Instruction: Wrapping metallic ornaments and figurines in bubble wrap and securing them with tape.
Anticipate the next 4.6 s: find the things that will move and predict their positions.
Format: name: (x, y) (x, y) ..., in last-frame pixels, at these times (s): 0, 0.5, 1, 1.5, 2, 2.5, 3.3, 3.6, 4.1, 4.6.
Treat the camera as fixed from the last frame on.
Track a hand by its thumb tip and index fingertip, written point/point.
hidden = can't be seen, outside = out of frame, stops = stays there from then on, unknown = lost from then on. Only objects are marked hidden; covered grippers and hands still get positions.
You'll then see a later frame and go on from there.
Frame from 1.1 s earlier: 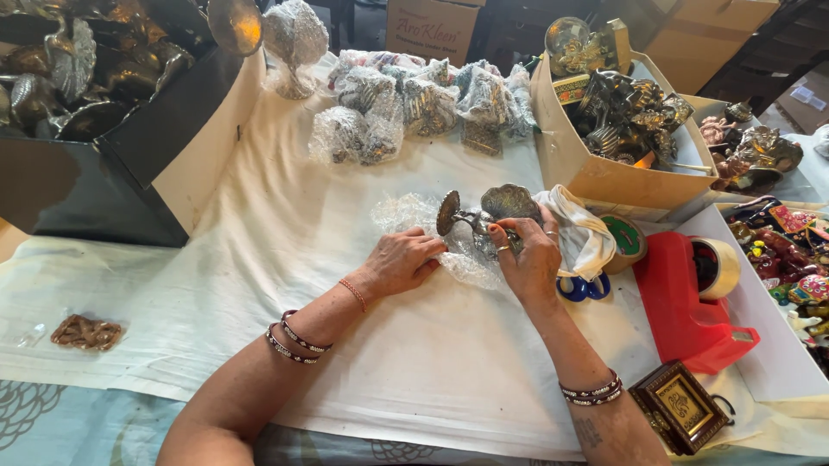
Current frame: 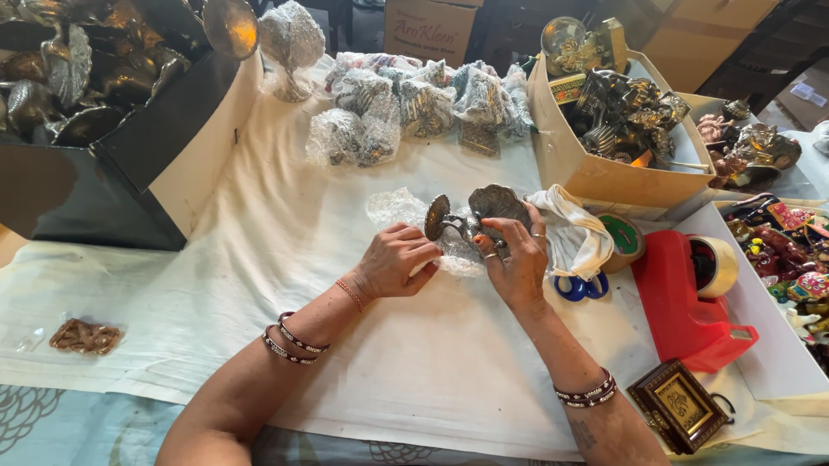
dark metal ornament with round base: (477, 219) (477, 219) (476, 220) (471, 223) (472, 222) (472, 221) (476, 220) (478, 218) (491, 213) (444, 227)
clear bubble wrap sheet: (427, 230) (429, 236) (431, 238) (426, 237) (426, 236) (428, 238) (434, 237) (436, 243) (436, 240) (445, 241)
left hand: (433, 265)/(433, 258) (446, 265)/(422, 268) (450, 273)/(431, 263) (442, 260)/(446, 228) (440, 256)/(445, 232) (440, 258)/(439, 246) (443, 270)/(440, 252) (444, 298)/(441, 277) (447, 275)/(439, 262) (434, 243)/(426, 195)
right hand: (473, 237)/(487, 221) (474, 238)/(485, 222) (472, 240)/(483, 224) (460, 251)/(473, 227) (463, 248)/(474, 236) (466, 245)/(476, 236) (472, 241)/(480, 230) (476, 238)/(486, 225) (485, 234)/(500, 221) (456, 261)/(456, 239)

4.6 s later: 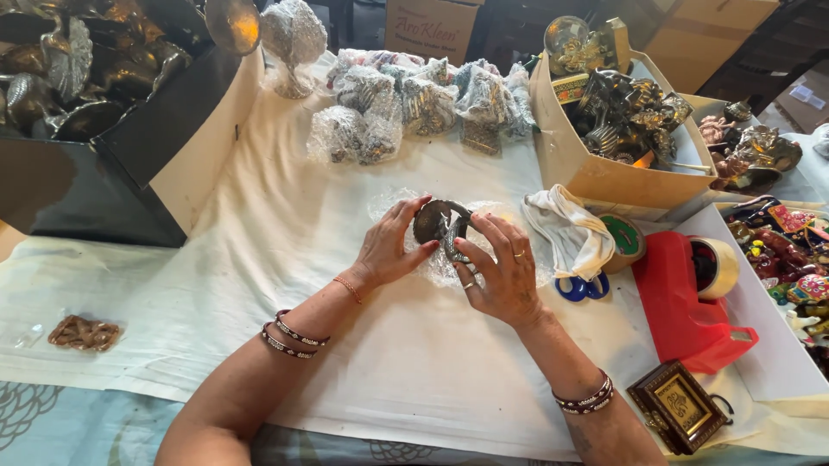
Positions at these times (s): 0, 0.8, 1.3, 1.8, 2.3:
dark metal ornament with round base: (446, 228) (464, 248) (456, 247) stops
clear bubble wrap sheet: (440, 249) (440, 249) (453, 227) (446, 228) (445, 228)
left hand: (435, 244)/(428, 196) (426, 221)/(415, 189) (410, 213)/(407, 209) (406, 196)/(414, 217) (397, 190)/(403, 190)
right hand: (458, 261)/(458, 240) (489, 244)/(481, 227) (488, 256)/(461, 236) (480, 268)/(450, 248) (473, 275)/(445, 254)

